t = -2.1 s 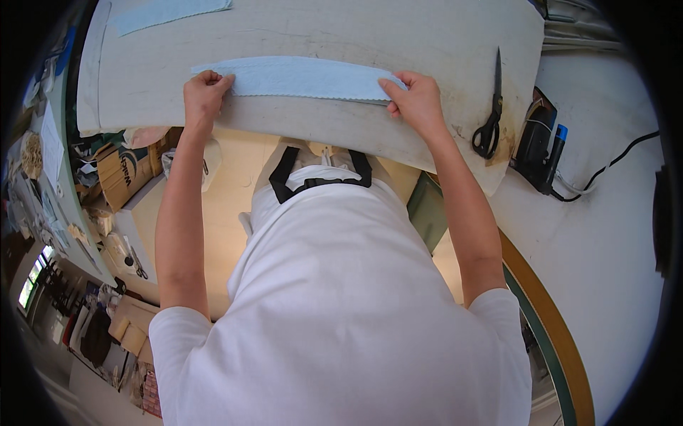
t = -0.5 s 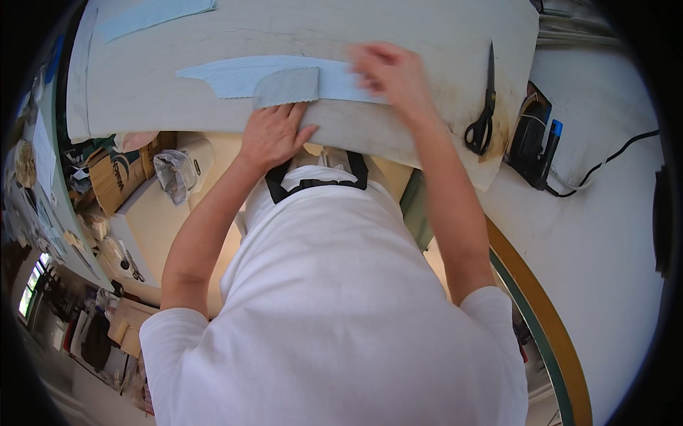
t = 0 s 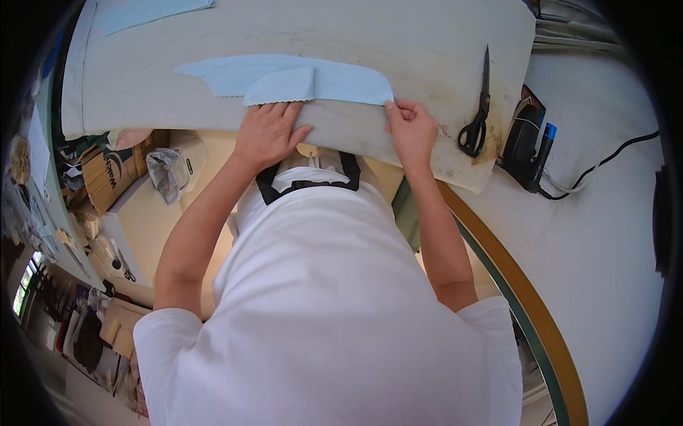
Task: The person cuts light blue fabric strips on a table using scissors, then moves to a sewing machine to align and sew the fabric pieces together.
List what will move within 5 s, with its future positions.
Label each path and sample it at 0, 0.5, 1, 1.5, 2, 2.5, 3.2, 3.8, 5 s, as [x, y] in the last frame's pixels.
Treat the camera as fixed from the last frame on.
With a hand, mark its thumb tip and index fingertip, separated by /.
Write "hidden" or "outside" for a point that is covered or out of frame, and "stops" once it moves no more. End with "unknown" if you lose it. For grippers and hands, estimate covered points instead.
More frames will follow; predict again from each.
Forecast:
light blue fabric strip: [267, 79] [267, 79] [267, 79] [267, 79] [271, 76] [287, 70] [298, 72] [298, 72] [286, 74]
light blue fabric strip: [331, 81] [329, 81] [329, 81] [329, 80] [366, 81] hidden hidden hidden hidden
left hand: [309, 125]/[299, 96] [309, 125]/[299, 99] [309, 125]/[299, 100] [308, 125]/[302, 100] [308, 127]/[303, 102] [310, 123]/[313, 84] [309, 123]/[315, 86] unknown
right hand: [389, 102]/[397, 104] [386, 102]/[394, 104] [390, 101]/[396, 101] [388, 100]/[396, 95] [318, 98]/[318, 74] [379, 93]/[381, 95] [386, 99]/[386, 102] [386, 101]/[387, 104] [395, 101]/[399, 103]

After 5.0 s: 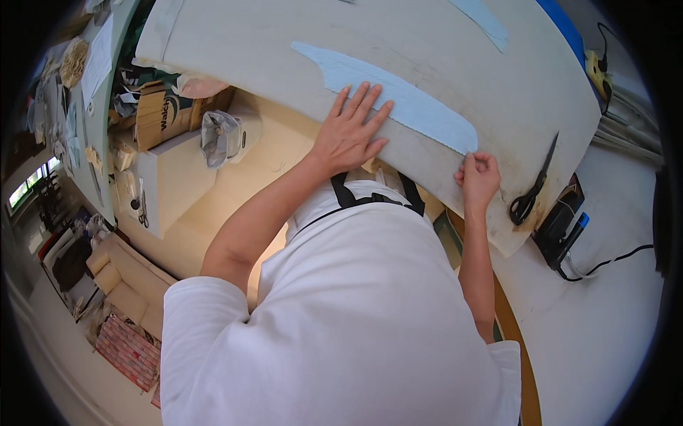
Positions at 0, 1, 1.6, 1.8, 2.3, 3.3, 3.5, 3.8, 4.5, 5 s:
black tailor's scissors: [538, 184] [538, 184] [538, 184] [538, 184] [540, 189] [486, 206] [487, 211] [482, 207] [481, 200] [480, 198]
left hand: [385, 139]/[392, 103] [383, 139]/[393, 104] [386, 140]/[402, 108] [414, 156]/[433, 125] [444, 160]/[457, 146] [453, 161]/[462, 151] [452, 170]/[463, 152] stops
right hand: [469, 154]/[471, 157] [468, 157]/[470, 157] [478, 165]/[480, 164] [508, 194]/[516, 193] [519, 202]/[516, 200] [460, 232]/[466, 244] [459, 239]/[467, 249] [458, 241]/[466, 249] [466, 230]/[470, 242] [462, 230]/[468, 242]

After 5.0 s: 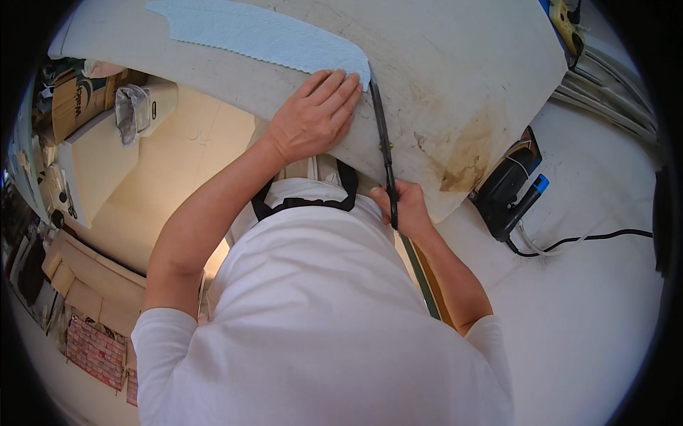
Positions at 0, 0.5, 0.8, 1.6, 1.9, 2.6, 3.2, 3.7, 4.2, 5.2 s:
black tailor's scissors: [385, 147] [396, 140] [401, 137] [418, 118] [421, 111] [422, 96] [421, 97] [417, 93] [410, 86] [388, 72]
right hand: [370, 189]/[381, 204] [388, 185]/[402, 202] [397, 182]/[414, 198] [424, 168]/[448, 177] [430, 161]/[454, 167] [439, 147]/[466, 150] [443, 145]/[466, 151] [441, 142]/[465, 148] [436, 136]/[464, 140] [418, 126]/[446, 131]

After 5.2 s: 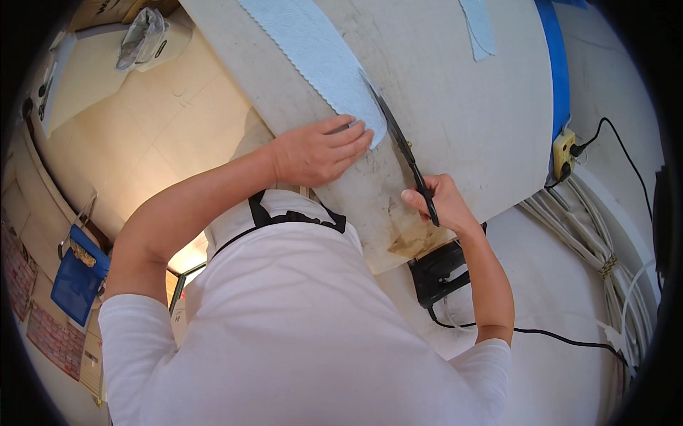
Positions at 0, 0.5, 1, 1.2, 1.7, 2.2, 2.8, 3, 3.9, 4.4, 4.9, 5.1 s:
black tailor's scissors: [403, 145] [399, 138] [396, 129] [395, 127] [395, 125] [392, 118] [388, 109] [387, 107] [374, 88] [369, 80] [367, 76] [360, 67]
left hand: [344, 155]/[363, 141] [342, 160]/[363, 142] [341, 161]/[363, 142] [341, 162]/[362, 143] [341, 164]/[361, 144] [342, 166]/[360, 145] [343, 168]/[360, 146] [343, 167]/[360, 146] [347, 168]/[364, 149] [315, 107]/[330, 80] [260, 9]/outside [261, 10]/outside
right hand: [400, 194]/[420, 206] [395, 187]/[416, 200] [394, 181]/[415, 194] [391, 177]/[413, 189] [391, 178]/[415, 189] [389, 171]/[412, 183] [383, 161]/[407, 174] [383, 161]/[407, 174] [371, 138]/[397, 155] [366, 133]/[393, 149] [363, 128]/[392, 145] [355, 120]/[388, 137]

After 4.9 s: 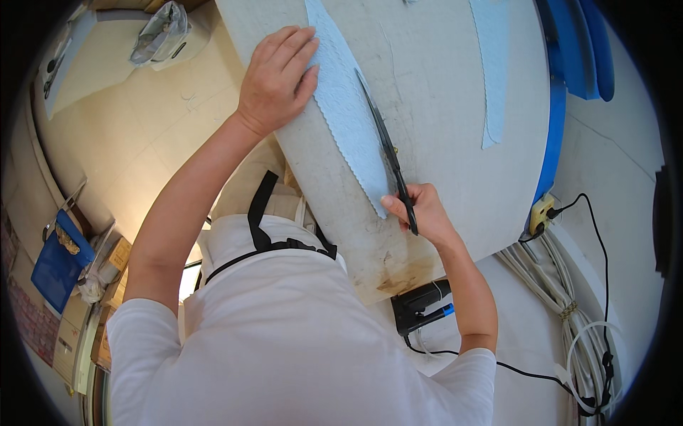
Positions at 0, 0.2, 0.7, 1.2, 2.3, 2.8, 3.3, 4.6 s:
black tailor's scissors: [390, 149] [386, 141] [383, 135] [381, 131] [372, 108] [424, 105] [452, 219] [459, 234]
thin light blue fabric offcut: hidden hidden hidden hidden hidden [369, 66] [377, 100] [382, 218]
left hand: [309, 65]/[317, 40] [309, 66]/[317, 42] [311, 67]/[316, 44] [311, 67]/[316, 44] [312, 69]/[316, 46] [312, 69]/[317, 47] [361, 38]/[370, 32] [299, 10]/outside
right hand: [379, 199]/[399, 213] [375, 192]/[397, 207] [373, 185]/[395, 202] [370, 180]/[393, 197] [359, 157]/[385, 178] [393, 144]/[400, 168] [429, 223]/[422, 240] [367, 246]/[368, 249]

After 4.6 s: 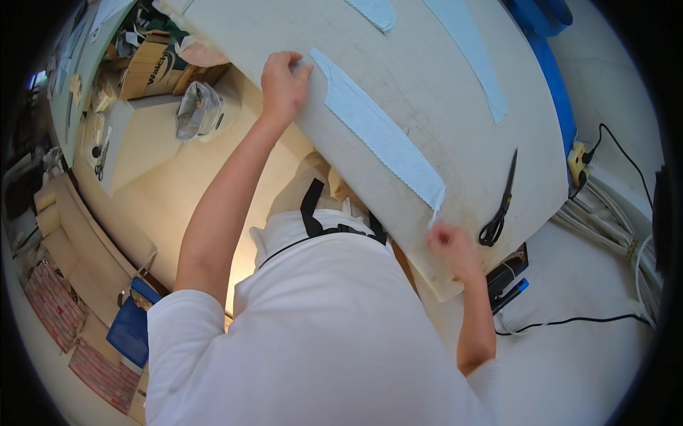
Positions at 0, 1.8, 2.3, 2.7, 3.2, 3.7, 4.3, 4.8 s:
light blue fabric strip: [374, 128] [332, 38] [310, 6] outside stops
light blue fabric strip: [372, 10] [372, 10] outside outside outside outside [388, 137] [384, 139]
left hand: [310, 66]/[300, 59] outside outside [357, 8]/[365, 25] outside [321, 18]/[325, 29] [335, 95]/[334, 99] [353, 116]/[366, 100]
right hand: [430, 239]/[433, 242] [375, 100]/[378, 95] [390, 43]/[391, 48] [386, 11]/[393, 19] [368, 38]/[370, 46] [380, 33]/[382, 42] [432, 212]/[431, 218] [428, 202]/[432, 211]

